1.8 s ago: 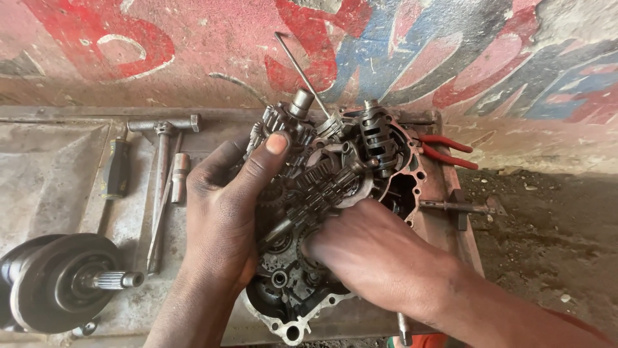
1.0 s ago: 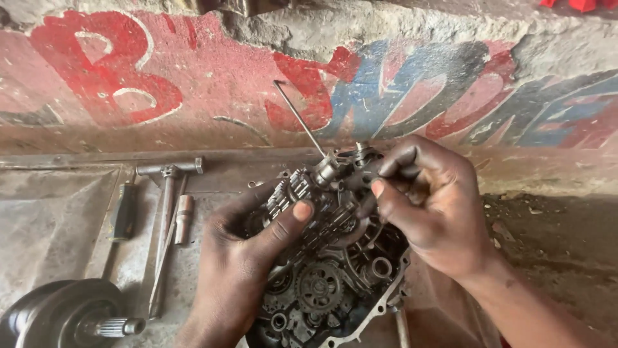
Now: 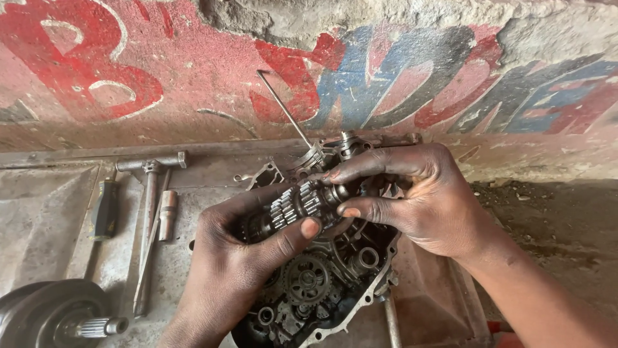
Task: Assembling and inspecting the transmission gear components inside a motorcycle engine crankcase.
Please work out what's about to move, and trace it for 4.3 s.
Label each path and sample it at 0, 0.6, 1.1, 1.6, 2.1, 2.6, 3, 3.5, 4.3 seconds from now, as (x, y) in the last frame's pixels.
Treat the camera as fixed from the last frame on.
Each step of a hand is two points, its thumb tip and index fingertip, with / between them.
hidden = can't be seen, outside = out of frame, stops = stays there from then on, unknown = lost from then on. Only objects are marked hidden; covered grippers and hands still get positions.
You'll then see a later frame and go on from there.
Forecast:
transmission shaft with gear cluster: (293, 206) (292, 208) (298, 207) (296, 206) (285, 199) (271, 196) (260, 198) stops
thin steel washer: (333, 191) (332, 194) (336, 195) (333, 193) (320, 185) hidden hidden hidden hidden
left hand: (315, 225)/(314, 192) (316, 224)/(313, 193) (323, 226)/(314, 190) (321, 225)/(316, 188) (304, 210)/(305, 184) (262, 186)/(279, 177) (236, 176)/(261, 187) (239, 177)/(263, 185) (244, 177)/(262, 193)
right hand: (339, 215)/(333, 179) (343, 210)/(329, 184) (342, 214)/(339, 190) (352, 209)/(346, 183) (336, 215)/(334, 204) (303, 279)/(295, 270) (306, 285)/(311, 280) (288, 296)/(272, 292) (329, 307)/(316, 292)

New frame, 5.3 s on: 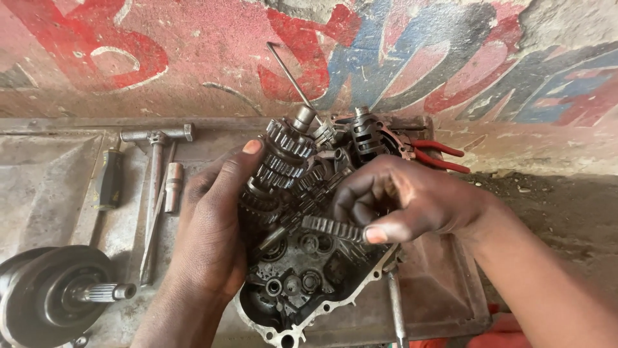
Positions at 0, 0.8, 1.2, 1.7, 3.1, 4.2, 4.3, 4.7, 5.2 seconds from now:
transmission shaft with gear cluster: (278, 171) (317, 173) (311, 169) (307, 167) (312, 198) (314, 181) stops
large spur gear with holes: (333, 229) (374, 129) (357, 139) (338, 148) (357, 195) (357, 168) (357, 161) (349, 157) (335, 157)
left hand: (258, 145)/(282, 157) (321, 184)/(321, 166) (313, 182)/(305, 160) (312, 180)/(305, 159) (333, 232)/(325, 171) (310, 206)/(296, 170) (300, 196)/(290, 167) (300, 186)/(293, 168) (286, 180)/(285, 168)
right hand: (376, 235)/(352, 235) (407, 145)/(376, 127) (385, 162)/(364, 135) (354, 178)/(351, 145) (366, 213)/(363, 177) (368, 191)/(361, 158) (387, 181)/(373, 131) (348, 206)/(362, 149) (454, 122)/(389, 102)

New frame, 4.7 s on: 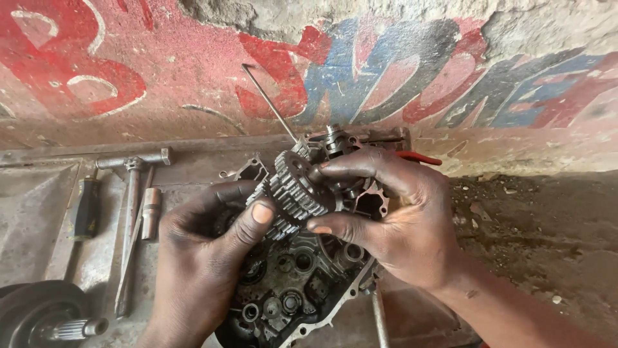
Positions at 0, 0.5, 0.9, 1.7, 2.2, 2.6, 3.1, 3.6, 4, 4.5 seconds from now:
transmission shaft with gear cluster: (282, 201) (285, 200) (288, 203) (294, 205) (293, 185) (291, 180) (294, 182) (280, 185) (263, 202) (285, 216)
large spur gear with holes: (305, 182) (301, 178) (308, 182) (324, 182) (336, 160) (340, 160) (339, 162) (324, 172) (306, 202) (339, 218)
left hand: (268, 209)/(264, 190) (254, 203)/(255, 190) (258, 203)/(261, 193) (264, 197)/(276, 187) (259, 208)/(229, 174) (254, 200)/(237, 172) (260, 203)/(238, 158) (207, 188)/(233, 159) (238, 204)/(215, 172) (274, 218)/(242, 178)
right hand: (311, 229)/(323, 170) (399, 144)/(346, 124) (390, 131)/(357, 128) (356, 177)/(312, 160) (355, 155)/(325, 130) (360, 167)/(334, 131) (363, 166)/(337, 136) (341, 207)/(328, 138) (311, 247)/(310, 155) (310, 254)/(315, 197)

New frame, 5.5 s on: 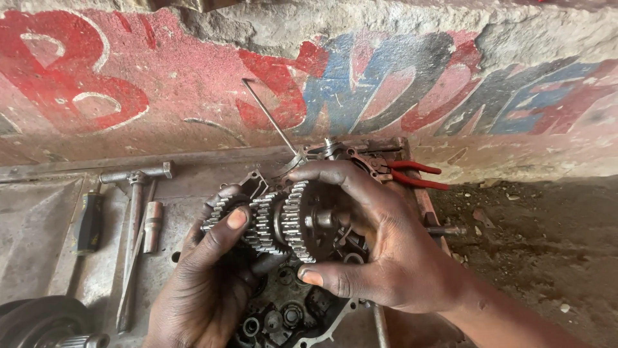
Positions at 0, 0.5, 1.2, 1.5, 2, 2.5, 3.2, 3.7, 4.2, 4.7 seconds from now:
transmission shaft with gear cluster: (268, 222) (269, 222) (272, 231) (280, 235) (278, 235) (270, 227) (279, 218) (280, 221) stops
large spur gear with holes: (309, 220) (310, 222) (312, 236) (324, 244) (326, 242) (320, 233) (338, 224) (345, 218) (348, 214) (348, 210)
left hand: (242, 215)/(249, 184) (243, 216)/(243, 186) (248, 219)/(248, 186) (258, 226)/(253, 185) (262, 225)/(252, 185) (200, 211)/(242, 186) (226, 223)/(268, 178) (236, 245)/(254, 175) (244, 245)/(255, 181) (249, 239)/(259, 184)
right hand: (304, 272)/(293, 181) (299, 273)/(291, 179) (305, 281)/(287, 206) (309, 278)/(297, 230) (304, 278)/(311, 228) (291, 283)/(298, 211) (311, 269)/(321, 201) (324, 263)/(325, 195) (333, 260)/(324, 194) (337, 251)/(322, 195)

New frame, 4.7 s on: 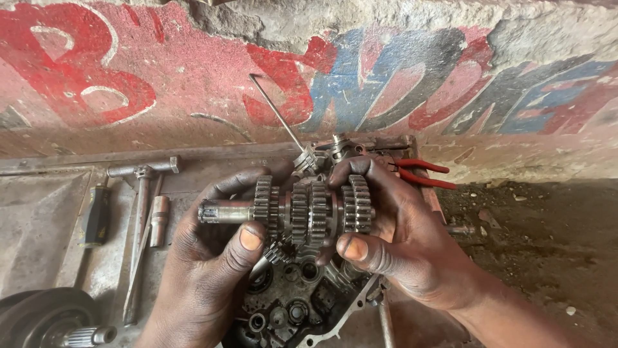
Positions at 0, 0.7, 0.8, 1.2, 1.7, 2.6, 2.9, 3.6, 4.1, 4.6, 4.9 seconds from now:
transmission shaft with gear cluster: (295, 213) (294, 213) (293, 212) (289, 212) (269, 218) (266, 221) (223, 205) (224, 205) (226, 204) (225, 204) (220, 205)
large spur gear with holes: (359, 205) (357, 206) (356, 207) (355, 203) (324, 223) (322, 222) (275, 200) (274, 203) (273, 202) (272, 202) (268, 201)
left hand: (260, 232)/(268, 178) (260, 228)/(266, 180) (255, 222)/(264, 178) (213, 192)/(270, 169) (223, 191)/(267, 169) (211, 194)/(264, 177) (158, 183)/(193, 178) (164, 183)/(197, 180) (169, 176)/(199, 174) (168, 179)/(200, 177) (168, 178)/(197, 180)
right hand: (348, 247)/(332, 189) (339, 249)/(328, 193) (335, 248)/(328, 195) (343, 241)/(323, 190) (304, 280)/(312, 189) (305, 306)/(310, 168) (319, 217)/(319, 196) (280, 308)/(301, 309) (304, 302)/(302, 306) (302, 285)/(301, 301) (309, 292)/(296, 297)

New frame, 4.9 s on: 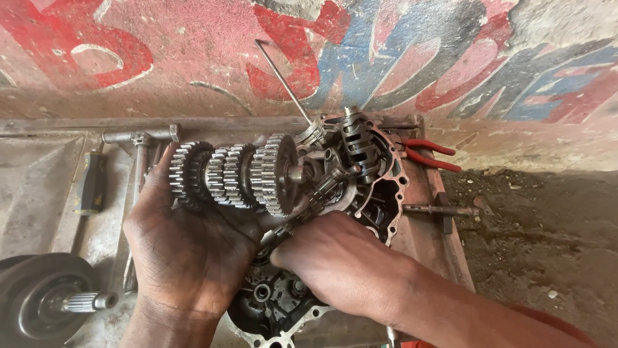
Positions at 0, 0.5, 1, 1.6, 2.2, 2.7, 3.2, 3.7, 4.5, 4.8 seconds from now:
transmission shaft with gear cluster: (229, 175) (226, 175) (235, 178) (250, 188) (251, 192) (245, 187) (248, 186) (248, 183) (255, 184) (248, 183)
large spur gear with holes: (279, 174) (275, 174) (282, 177) (297, 195) (299, 201) (289, 189) (294, 187) (292, 182) (301, 184) (295, 185)
thin steel washer: hidden hidden hidden (321, 201) (324, 201) (306, 187) (307, 186) (305, 180) hidden hidden
left hand: (174, 144)/(206, 147) (172, 144)/(204, 145) (178, 149)/(209, 150) (197, 153)/(236, 154) (204, 154)/(250, 159) (198, 155)/(233, 154) (201, 155)/(237, 155) (202, 155)/(242, 152) (204, 155)/(250, 151) (199, 155)/(236, 154)
right hand: (313, 269)/(300, 274) (307, 256)/(294, 263) (286, 281)/(299, 283) (318, 220)/(328, 194) (327, 206)/(329, 195) (322, 200)/(308, 181) (321, 201)/(318, 181) (316, 197)/(318, 183) (313, 203)/(311, 169) (314, 201)/(316, 173)

